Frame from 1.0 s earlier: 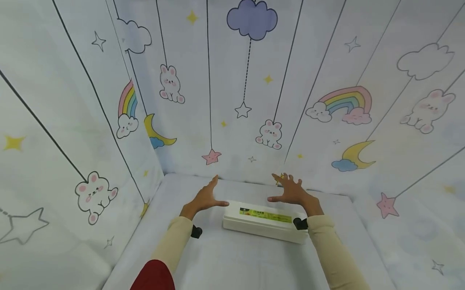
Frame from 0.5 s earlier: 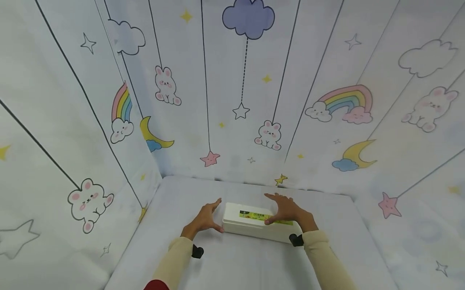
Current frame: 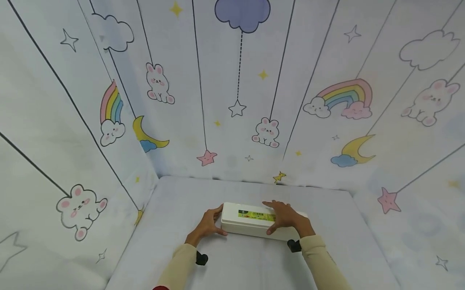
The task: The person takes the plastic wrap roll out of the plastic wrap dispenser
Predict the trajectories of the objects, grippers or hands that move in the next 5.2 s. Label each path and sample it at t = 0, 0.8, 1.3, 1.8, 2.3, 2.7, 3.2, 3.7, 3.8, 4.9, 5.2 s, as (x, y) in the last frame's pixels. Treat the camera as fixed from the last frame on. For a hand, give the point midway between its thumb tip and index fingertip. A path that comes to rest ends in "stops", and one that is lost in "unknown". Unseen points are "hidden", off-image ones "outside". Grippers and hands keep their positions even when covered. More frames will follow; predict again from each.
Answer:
white dispenser lid with green label: (264, 216) (265, 216) (266, 214) (268, 212) (279, 211) (292, 210) (309, 215) (321, 216) (325, 216) (344, 227) (348, 231)
right hand: (267, 219) (269, 222) (270, 220) (274, 217) (283, 215) (294, 215) (310, 218) (322, 219) (325, 220) (344, 231) (346, 234)

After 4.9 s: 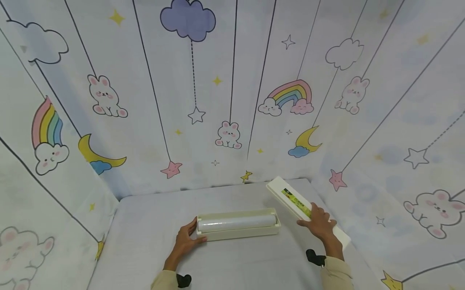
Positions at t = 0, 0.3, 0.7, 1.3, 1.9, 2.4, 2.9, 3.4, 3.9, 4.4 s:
white dispenser lid with green label: (307, 211) (310, 213) (312, 215) (316, 219) (316, 223) (316, 226) (315, 229) (315, 232) (314, 234) (313, 236)
right hand: (307, 214) (309, 217) (311, 218) (314, 222) (315, 226) (315, 229) (315, 233) (314, 235) (313, 237) (312, 240)

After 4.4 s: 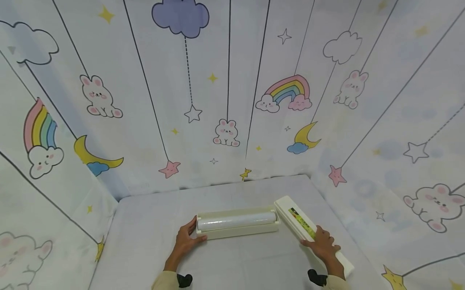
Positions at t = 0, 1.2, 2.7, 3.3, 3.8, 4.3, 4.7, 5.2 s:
white dispenser lid with green label: (312, 233) (310, 237) (299, 232) stops
plastic wrap roll: (237, 221) (237, 221) (235, 221) (235, 224) (235, 216) (235, 198) (232, 188) (233, 184)
right hand: (312, 236) (310, 241) (261, 220) (257, 223) (258, 217) (259, 199) (256, 190) (256, 184)

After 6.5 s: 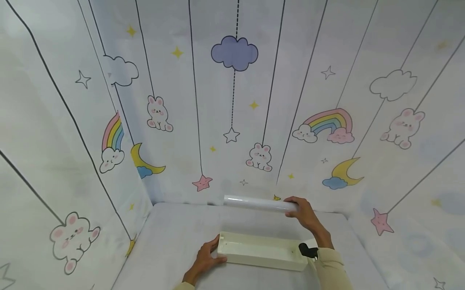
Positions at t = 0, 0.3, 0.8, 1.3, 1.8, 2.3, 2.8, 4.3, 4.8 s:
plastic wrap roll: (262, 205) (263, 205) (261, 206) (260, 209) (260, 213) (259, 215) (257, 216) (255, 224) (254, 225)
right hand: (286, 209) (287, 209) (285, 211) (284, 215) (283, 218) (282, 221) (279, 221) (277, 229) (276, 228)

